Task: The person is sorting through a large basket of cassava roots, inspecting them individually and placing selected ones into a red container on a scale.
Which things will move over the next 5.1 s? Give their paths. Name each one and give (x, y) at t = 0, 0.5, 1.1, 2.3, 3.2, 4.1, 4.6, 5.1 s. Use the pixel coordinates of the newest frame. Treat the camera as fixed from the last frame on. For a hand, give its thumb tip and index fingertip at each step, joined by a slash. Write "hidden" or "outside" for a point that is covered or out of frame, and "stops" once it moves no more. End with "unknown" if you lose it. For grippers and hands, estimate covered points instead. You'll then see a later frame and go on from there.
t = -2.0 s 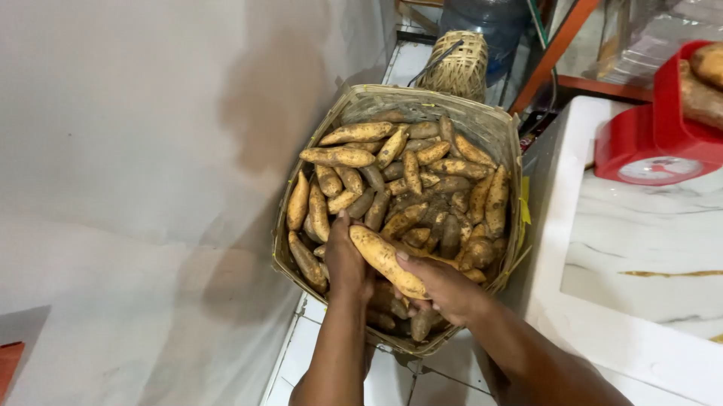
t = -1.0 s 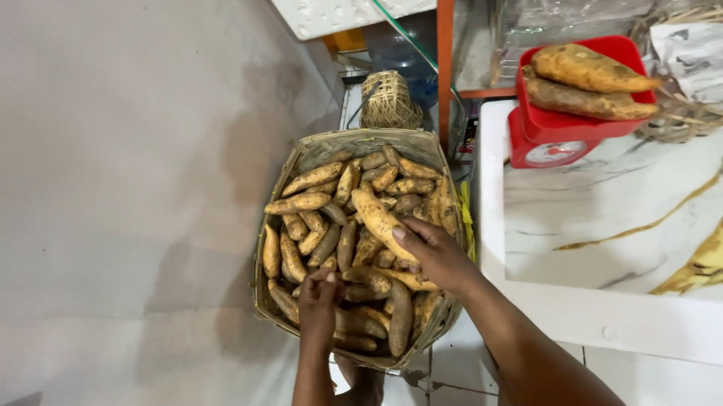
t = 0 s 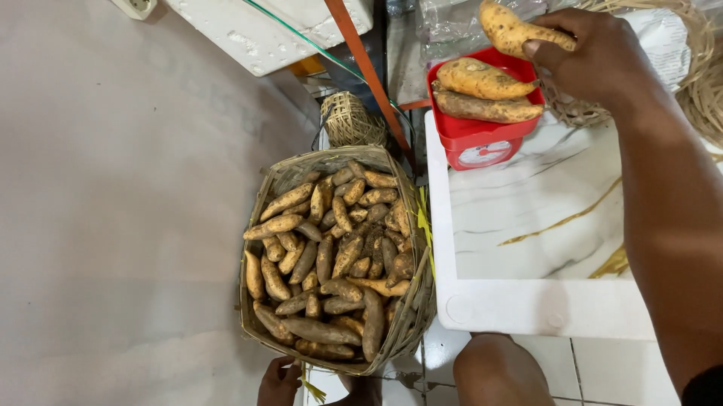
long pale yellow cassava root: (522, 33) (503, 57) (514, 33) (471, 119) (477, 119) (466, 111) stops
left hand: (297, 359)/(295, 361) (296, 362)/(295, 365) (297, 364)/(296, 364) (297, 365)/(296, 366) (296, 365)/(297, 366) (314, 321)/(315, 313) (361, 348)/(359, 322) (383, 361)/(382, 332)
right hand: (533, 45)/(532, 27) (522, 33)/(555, 68) (515, 43)/(526, 18) (488, 133)/(475, 104) (496, 140)/(493, 99) (383, 288)/(378, 282) (378, 234)/(386, 243) (348, 243)/(365, 236)

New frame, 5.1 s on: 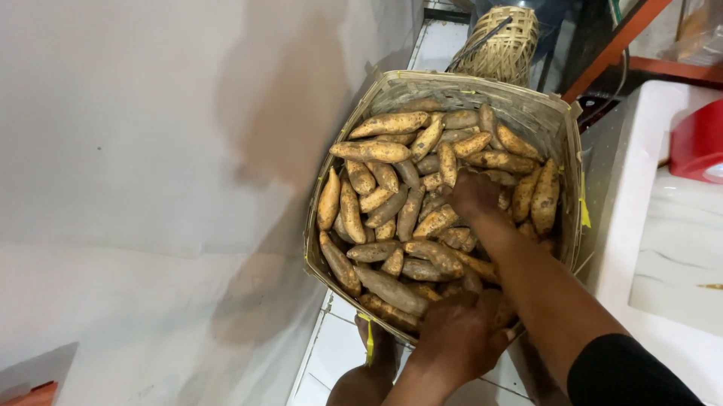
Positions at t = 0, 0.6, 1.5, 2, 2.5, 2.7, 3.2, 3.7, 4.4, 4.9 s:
stubby speckled orange cassava root: hidden (459, 158) (451, 189) (465, 184) (460, 196) (458, 195) stops
left hand: (500, 333)/(500, 301) (456, 269)/(453, 243) (449, 221)/(437, 194) unknown
right hand: (441, 189)/(459, 189) (473, 182)/(474, 178) (441, 218)/(464, 188) (448, 215)/(482, 183) (447, 227)/(479, 192) (448, 232)/(476, 196) (445, 233)/(472, 196) (451, 231)/(468, 195) (452, 232)/(459, 196) (461, 224)/(463, 194)

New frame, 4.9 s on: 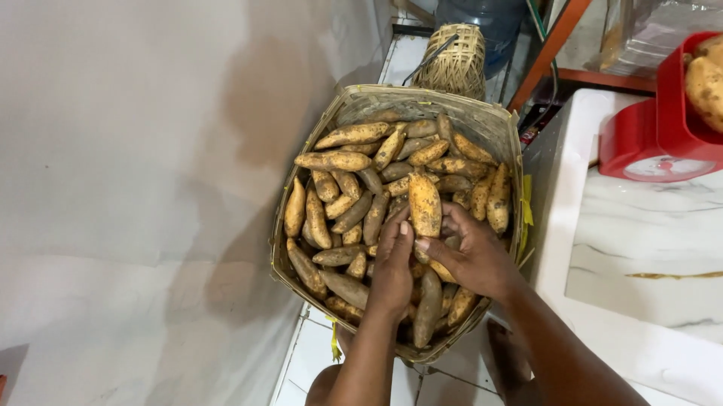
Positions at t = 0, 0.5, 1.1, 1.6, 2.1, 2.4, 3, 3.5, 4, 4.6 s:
stubby speckled orange cassava root: (425, 211) (441, 229) (454, 239) (453, 228) (451, 238) (459, 243) (440, 237) stops
left hand: (399, 221)/(406, 203) (412, 234)/(430, 226) (427, 241)/(451, 230) (445, 242)/(445, 223) (428, 237)/(447, 232) (445, 241)/(461, 233) (421, 229)/(444, 228) (428, 232)/(453, 230) (428, 232)/(437, 225) (430, 234)/(440, 222)
right hand: (433, 243)/(435, 212) (431, 242)/(428, 205) (444, 206)/(439, 220) (442, 210)/(435, 208) (434, 218)/(433, 220) (479, 187)/(443, 223) (421, 232)/(434, 204) (448, 201)/(427, 219) (444, 213)/(425, 216) (437, 223)/(430, 207)

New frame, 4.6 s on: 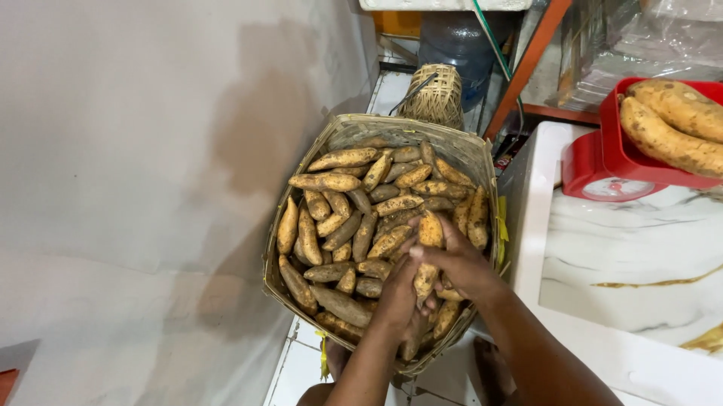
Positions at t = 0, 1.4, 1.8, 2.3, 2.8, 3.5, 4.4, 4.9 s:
stubby speckled orange cassava root: (428, 253) (419, 239) (428, 244) (427, 243) (429, 246) (430, 242) (429, 247) (427, 249)
left hand: (415, 245)/(424, 237) (430, 269)/(417, 233) (441, 274)/(426, 236) (438, 276)/(425, 235) (439, 276)/(422, 234) (432, 262)/(423, 245) (438, 266)/(415, 242) (440, 272)/(411, 250)
right hand: (422, 236)/(415, 223) (412, 248)/(432, 214) (419, 233)/(415, 224) (413, 241)/(414, 221) (419, 235)/(419, 226) (416, 235)/(414, 226) (419, 237)/(445, 218) (441, 214)/(415, 233)

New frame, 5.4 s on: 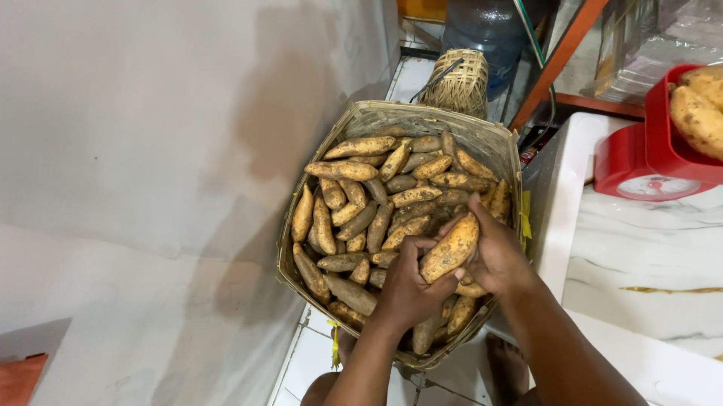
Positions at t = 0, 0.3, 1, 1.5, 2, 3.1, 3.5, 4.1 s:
stubby speckled orange cassava root: (450, 248) (437, 245) (443, 245) (437, 242) (425, 243) stops
left hand: (454, 278)/(429, 253) (447, 271)/(423, 250) (449, 270)/(427, 250) (446, 266)/(423, 245) (437, 265)/(409, 242) stops
right hand: (471, 200)/(441, 230) (453, 221)/(435, 226) (472, 201)/(441, 225) (472, 202)/(458, 208) (459, 212)/(447, 203) (459, 209)/(450, 203) (455, 216)/(450, 210) (460, 214)/(453, 203)

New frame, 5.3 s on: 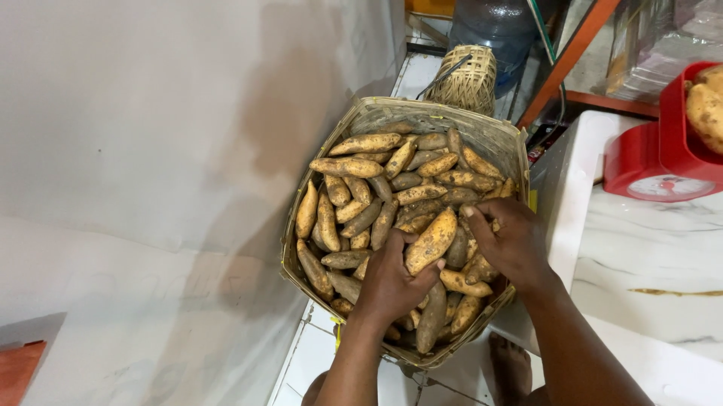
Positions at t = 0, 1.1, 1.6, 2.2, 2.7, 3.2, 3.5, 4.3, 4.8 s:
stubby speckled orange cassava root: (432, 241) (442, 241) (450, 242) (447, 239) (453, 243) (454, 245) (443, 238) (458, 247) (458, 249)
left hand: (442, 265)/(415, 243) (451, 266)/(439, 249) (456, 279)/(449, 248) (460, 279)/(446, 245) (470, 277)/(452, 253) (459, 279)/(446, 249) (453, 274)/(443, 248) (462, 278)/(453, 244) (466, 283)/(448, 245)
right hand: (473, 208)/(473, 207) (458, 220)/(448, 203) (444, 235)/(436, 209) (435, 253)/(443, 210) (453, 221)/(437, 224) (463, 212)/(438, 226) (433, 238)/(442, 211) (478, 198)/(451, 216) (468, 201)/(452, 220)

